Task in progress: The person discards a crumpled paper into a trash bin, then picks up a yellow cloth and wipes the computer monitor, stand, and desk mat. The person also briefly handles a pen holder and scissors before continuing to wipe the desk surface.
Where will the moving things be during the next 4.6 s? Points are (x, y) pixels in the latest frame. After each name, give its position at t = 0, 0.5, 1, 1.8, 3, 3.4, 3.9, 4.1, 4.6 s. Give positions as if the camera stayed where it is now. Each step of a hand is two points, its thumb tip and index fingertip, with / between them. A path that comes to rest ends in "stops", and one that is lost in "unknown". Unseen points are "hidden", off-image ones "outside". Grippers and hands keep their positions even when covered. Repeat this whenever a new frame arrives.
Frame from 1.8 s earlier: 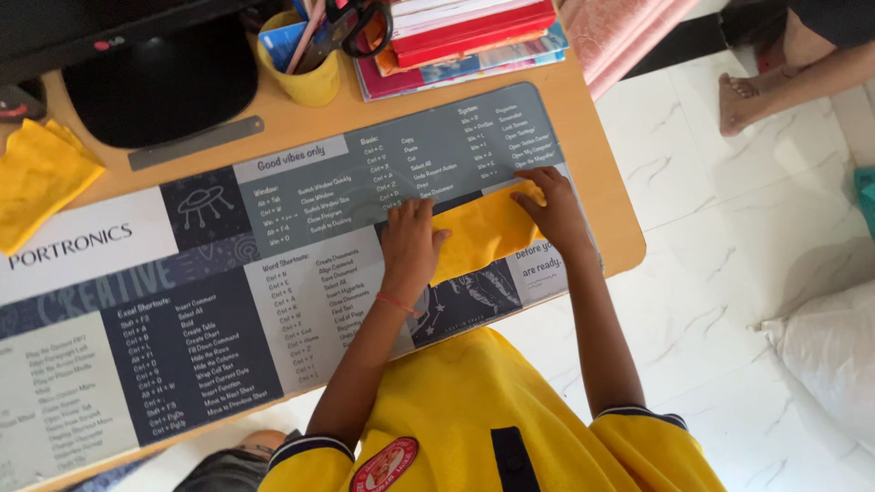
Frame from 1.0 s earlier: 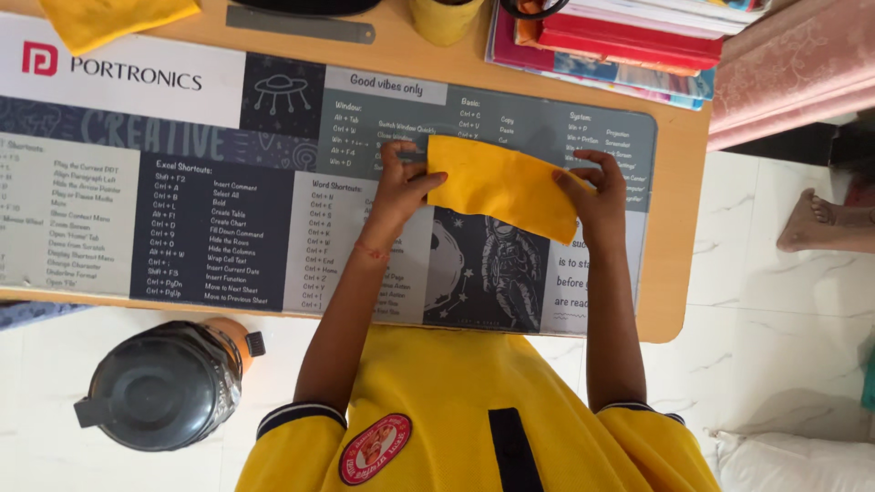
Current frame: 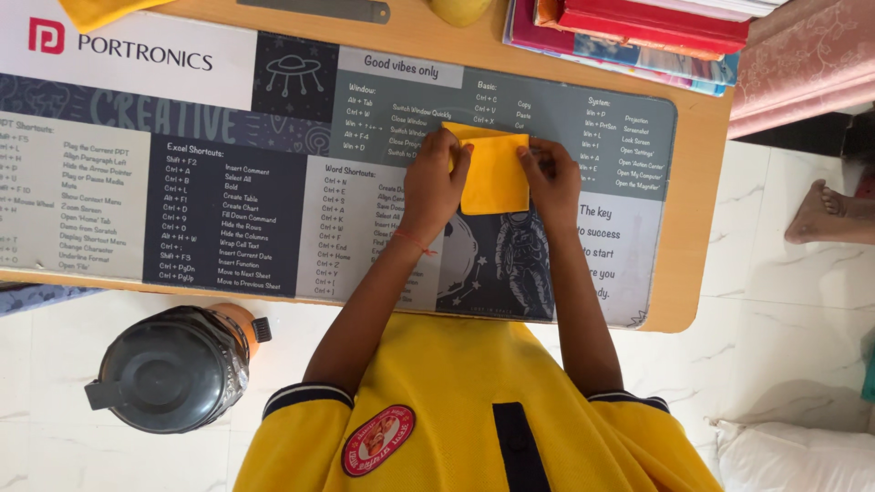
yellow cloth: (489, 171) (484, 166) (490, 166) (528, 185) (653, 102) (615, 139) (613, 154) (635, 128) (651, 100)
left hand: (470, 145)/(455, 154) (464, 127)/(447, 140) (469, 152)/(460, 149) (530, 205)/(532, 162) (639, 127)/(653, 89) (604, 165)/(610, 123) (604, 173)/(613, 132) (624, 147)/(636, 106) (637, 119)/(651, 78)
right hand: (525, 152)/(530, 144) (513, 164)/(529, 157) (527, 181)/(544, 156) (537, 205)/(557, 172) (640, 129)/(660, 95) (603, 162)/(620, 127) (601, 177)/(621, 144) (623, 150)/(642, 118) (637, 121)/(659, 88)

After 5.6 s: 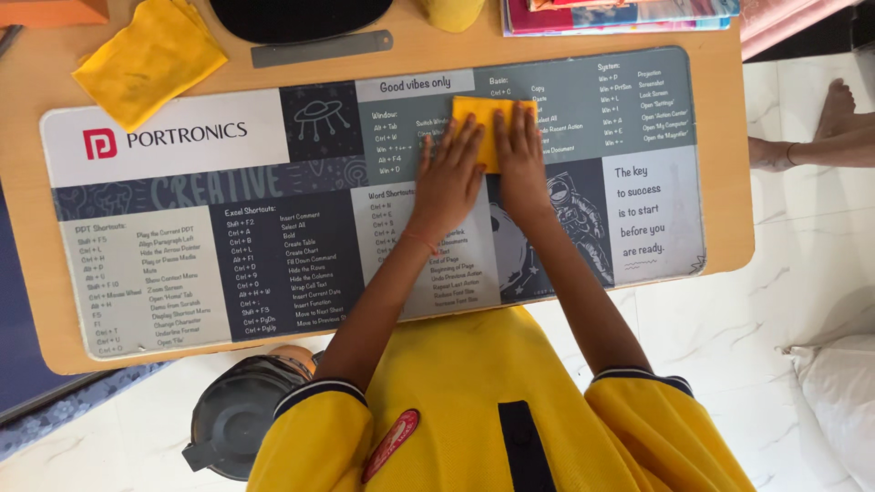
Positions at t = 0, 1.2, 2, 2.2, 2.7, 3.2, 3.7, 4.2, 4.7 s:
yellow cloth: (494, 134) (464, 146) (503, 124) (418, 119) (293, 143) (319, 182) (217, 149) (103, 165) (59, 151)
smudged yellow cloth: (150, 63) (150, 63) (150, 63) (150, 63) (150, 63) (150, 63) (150, 63) (150, 63) (118, 61)
left hand: (483, 166)/(482, 128) (446, 188)/(444, 148) (470, 151)/(475, 117) (391, 154)/(390, 115) (278, 182)/(263, 143) (305, 220)/(293, 185) (202, 193)/(183, 157) (97, 211)/(71, 182) (55, 198)/(27, 168)
right hand: (508, 155)/(501, 109) (456, 155)/(460, 114) (485, 128)/(498, 90) (404, 128)/(409, 85) (283, 153)/(276, 111) (308, 196)/(303, 156) (207, 167)/(191, 122) (109, 182)/(74, 146) (63, 167)/(24, 134)

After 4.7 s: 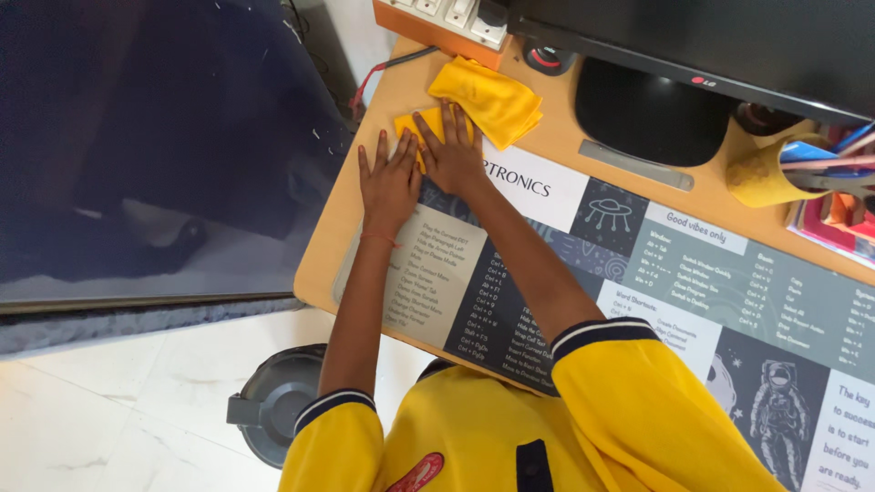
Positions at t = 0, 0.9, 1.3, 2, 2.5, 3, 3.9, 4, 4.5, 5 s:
yellow cloth: (436, 138) (397, 216) (383, 269) (427, 278) (442, 241) (465, 305) (524, 281) (533, 281) (556, 317) (583, 367)
left hand: (416, 167)/(415, 138) (386, 258)/(376, 229) (377, 316)/(362, 286) (424, 320)/(409, 291) (432, 281)/(423, 250) (452, 350)/(444, 315) (504, 307)/(501, 277) (512, 304)/(510, 274) (534, 345)/(533, 314) (562, 398)/(563, 360)
right hand: (422, 147)/(417, 115) (390, 234)/(378, 200) (377, 289)/(360, 257) (419, 297)/(403, 266) (431, 258)/(421, 225) (451, 326)/(446, 288) (510, 297)/(513, 258) (517, 294)/(522, 257) (539, 335)/(548, 296) (567, 391)/(583, 345)

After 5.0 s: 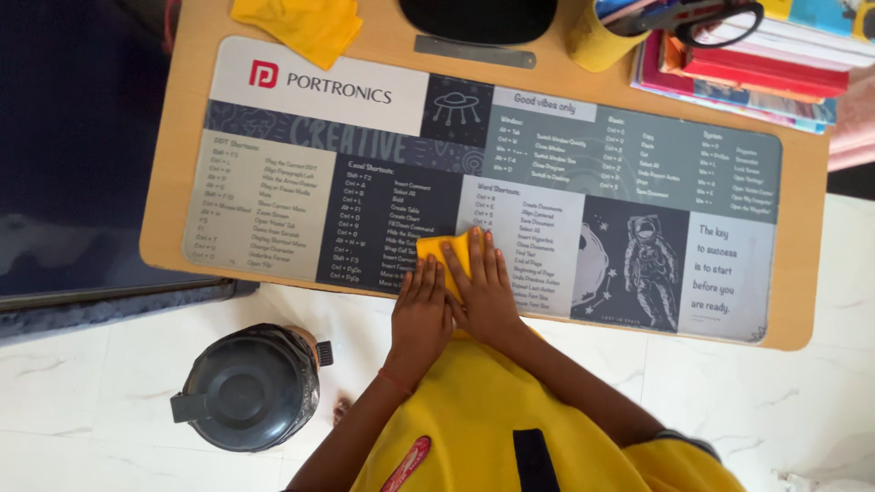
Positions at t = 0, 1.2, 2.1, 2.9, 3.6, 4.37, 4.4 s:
yellow cloth: (455, 265) (523, 241) (574, 228) (589, 240) (591, 263) (626, 226) (626, 226)
left hand: (444, 300)/(437, 265) (502, 271)/(501, 238) (550, 251)/(554, 218) (565, 265)/(569, 232) (562, 289)/(569, 252) (590, 163)/(591, 136) (589, 167)/(590, 141)
right hand: (446, 291)/(448, 244) (511, 265)/(527, 221) (558, 246)/(580, 204) (573, 260)/(596, 219) (575, 280)/(600, 239) (605, 184)/(630, 155) (602, 194)/(632, 163)

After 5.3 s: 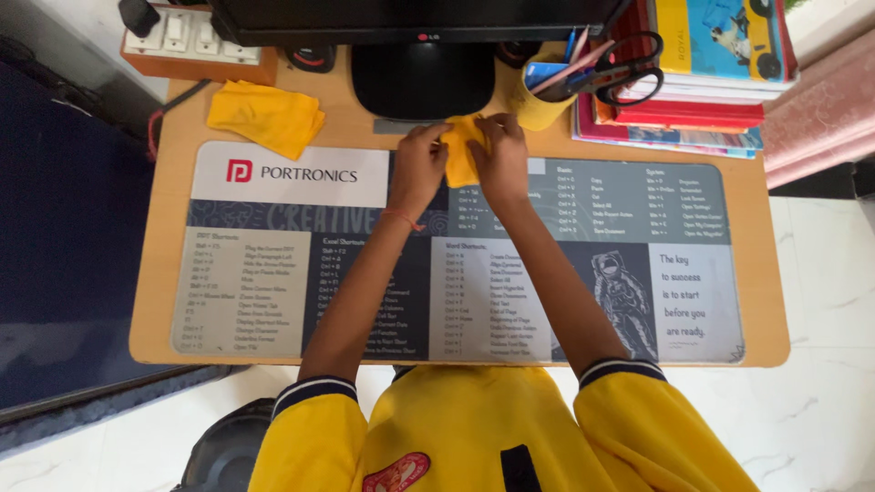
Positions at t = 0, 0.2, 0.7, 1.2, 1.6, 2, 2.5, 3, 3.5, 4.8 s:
yellow cloth: (463, 149) (415, 128) (290, 116) (275, 114) (295, 119) stops
left hand: (447, 144)/(451, 123) (395, 123)/(400, 104) (270, 107)/(270, 90) (252, 111)/(244, 94) (305, 151)/(292, 130) (376, 201)/(370, 177) (444, 261)/(433, 233) (459, 304)/(444, 277) (449, 333)/(444, 310) (486, 331)/(588, 210)
right hand: (473, 144)/(479, 121) (423, 127)/(425, 104) (299, 114)/(300, 89) (293, 114)/(291, 85) (334, 147)/(327, 101) (408, 202)/(417, 170) (461, 251)/(477, 220) (467, 301)/(481, 263) (472, 299)/(487, 263) outside/(871, 193)

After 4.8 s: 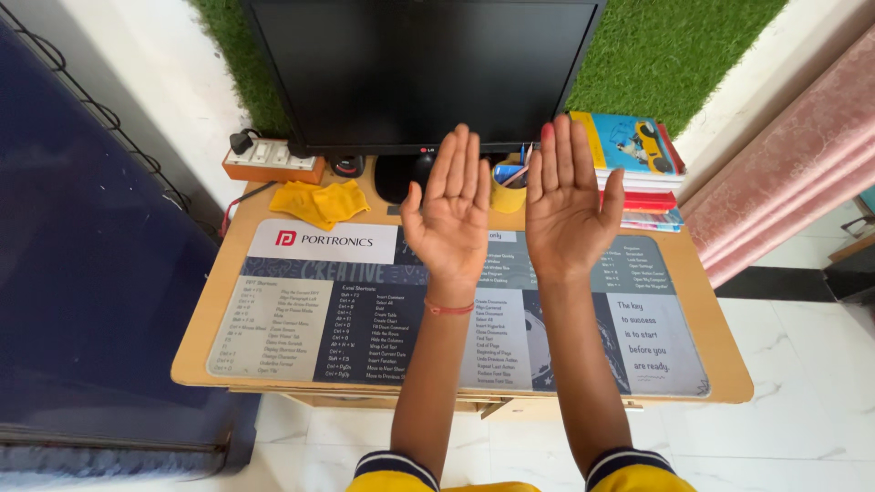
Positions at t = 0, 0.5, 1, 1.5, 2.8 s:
left hand: (411, 181)/(453, 134) (395, 134)/(464, 68) (392, 153)/(456, 84) (398, 199)/(467, 133) (392, 305)/(437, 252)
right hand: (621, 169)/(575, 124) (641, 137)/(601, 81) (657, 154)/(612, 95) (681, 206)/(628, 139) (627, 300)/(574, 254)

